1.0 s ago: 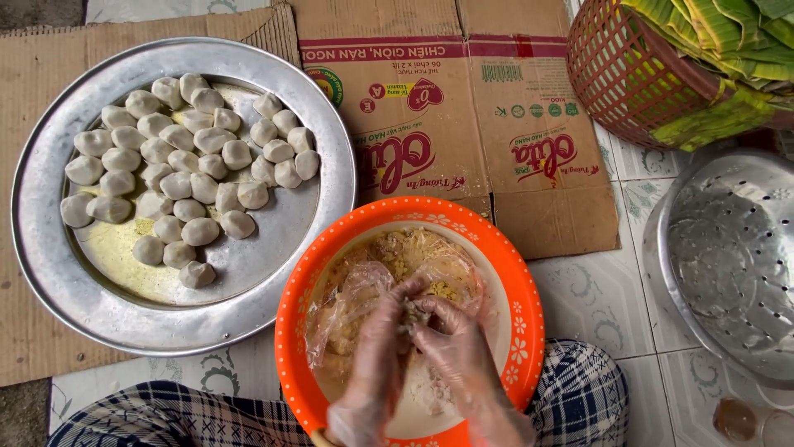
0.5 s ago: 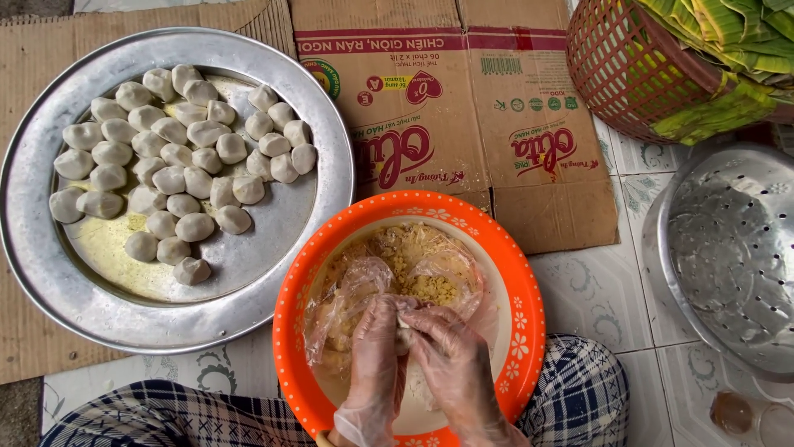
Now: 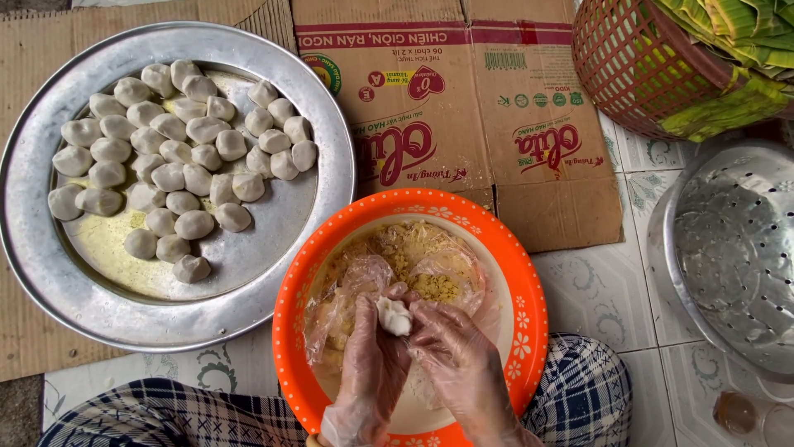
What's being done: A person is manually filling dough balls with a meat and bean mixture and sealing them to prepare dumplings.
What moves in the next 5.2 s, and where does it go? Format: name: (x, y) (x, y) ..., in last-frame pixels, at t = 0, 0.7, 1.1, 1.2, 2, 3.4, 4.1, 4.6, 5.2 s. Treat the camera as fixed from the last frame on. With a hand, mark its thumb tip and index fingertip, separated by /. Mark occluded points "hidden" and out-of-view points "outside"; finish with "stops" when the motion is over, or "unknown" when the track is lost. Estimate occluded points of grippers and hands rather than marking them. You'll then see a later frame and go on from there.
white filled dough ball: (395, 317) (404, 331) (437, 327) hidden hidden (408, 367) (437, 362) (411, 373) (452, 384)
left hand: (377, 302)/(406, 297) (398, 319)/(412, 299) (420, 341)/(427, 290) (430, 358)/(428, 292) (447, 345)/(434, 307) (419, 327)/(383, 270) (380, 347)/(407, 314) (402, 372)/(431, 338) (427, 391)/(422, 336)
right hand: (411, 358)/(412, 312) (417, 352)/(408, 328) (445, 344)/(442, 292) (454, 335)/(443, 295) (451, 353)/(423, 316) (427, 372)/(399, 331) (461, 338)/(433, 347) (428, 395)/(424, 356) (461, 363)/(443, 367)

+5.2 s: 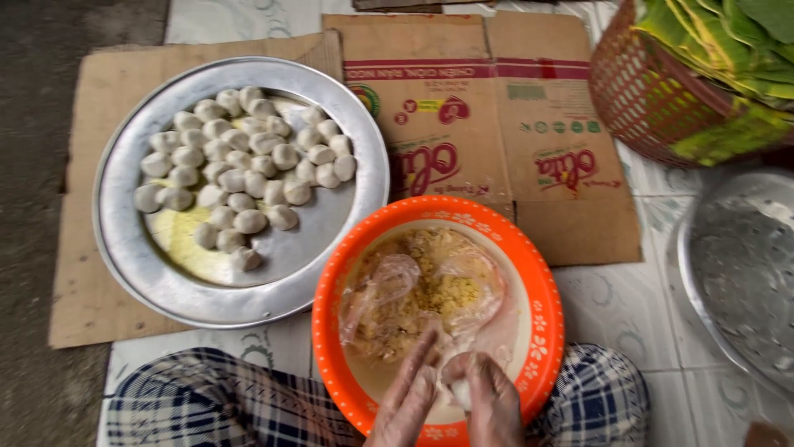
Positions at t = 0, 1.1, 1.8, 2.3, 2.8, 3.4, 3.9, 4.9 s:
white filled dough ball: (462, 391) (243, 236) stops
rough lump of white dough: hidden hidden (457, 385) (439, 364) (416, 362) (409, 358) (386, 338) (389, 344)
left hand: (434, 383)/(432, 336) (324, 304)/(311, 271) (401, 370)/(411, 328) (443, 397)/(437, 335) (426, 370)/(428, 344) (412, 360)/(422, 343) (399, 349)/(393, 321) (391, 344)/(393, 325)
right hand: (470, 365)/(451, 369) (432, 394)/(424, 380) (464, 401)/(450, 376) (450, 384)/(445, 344) (434, 397)/(440, 340) (453, 402)/(446, 367) (453, 381)/(451, 359) (449, 394)/(451, 377)

